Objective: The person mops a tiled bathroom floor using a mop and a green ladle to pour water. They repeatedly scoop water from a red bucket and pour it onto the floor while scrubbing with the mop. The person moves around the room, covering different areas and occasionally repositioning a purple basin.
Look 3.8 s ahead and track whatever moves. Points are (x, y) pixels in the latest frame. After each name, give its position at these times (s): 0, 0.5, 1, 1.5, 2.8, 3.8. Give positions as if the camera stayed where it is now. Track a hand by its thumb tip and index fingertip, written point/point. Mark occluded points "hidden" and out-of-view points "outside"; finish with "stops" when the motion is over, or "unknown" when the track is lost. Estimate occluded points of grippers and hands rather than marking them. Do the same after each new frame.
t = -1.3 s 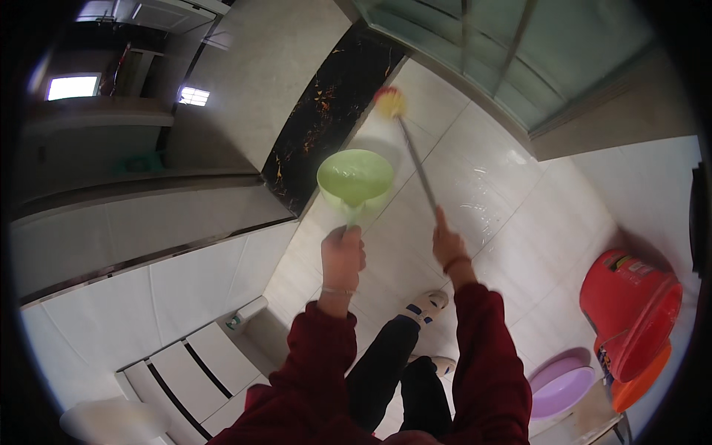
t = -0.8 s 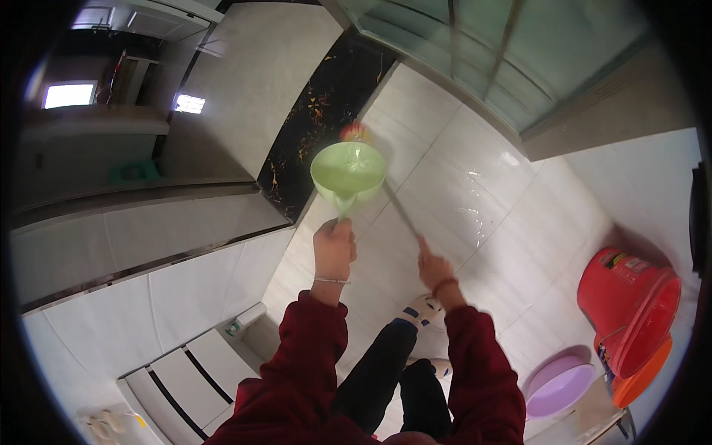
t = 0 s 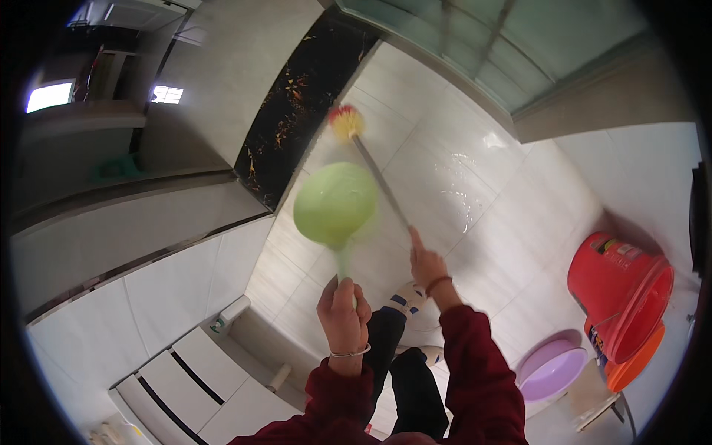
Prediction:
green plastic ladle: (336, 209) (354, 211) (402, 222) (463, 240) (488, 169) (487, 236)
long-handled mop brush with yellow and red head: (378, 177) (424, 143) (455, 188) (482, 210) (478, 253) (514, 292)
left hand: (349, 282)/(354, 291) (361, 289)/(367, 299) (398, 300)/(401, 306) (440, 310)/(442, 319) (472, 228)/(460, 219) (449, 300)/(444, 309)
right hand: (411, 241)/(415, 217) (447, 219)/(451, 196) (467, 269)/(473, 245) (478, 288)/(487, 266) (466, 334)/(480, 313) (484, 365)/(502, 348)

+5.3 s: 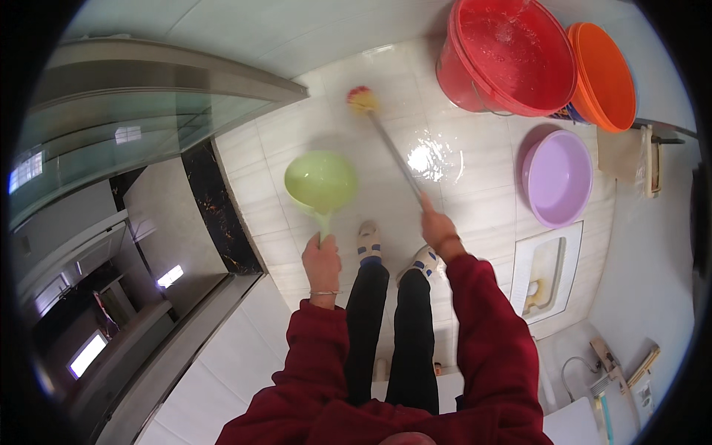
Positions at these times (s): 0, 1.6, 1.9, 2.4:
green plastic ladle: (320, 186) (260, 151) (276, 175) (296, 203)
long-handled mop brush with yellow and red head: (392, 147) (412, 190) (336, 156) (381, 128)
left hand: (330, 237)/(333, 235) (291, 181)/(283, 186) (290, 225)/(291, 222) (309, 255)/(312, 249)
right hand: (427, 218)/(425, 192) (442, 252)/(442, 228) (391, 206)/(383, 187) (417, 201)/(417, 176)

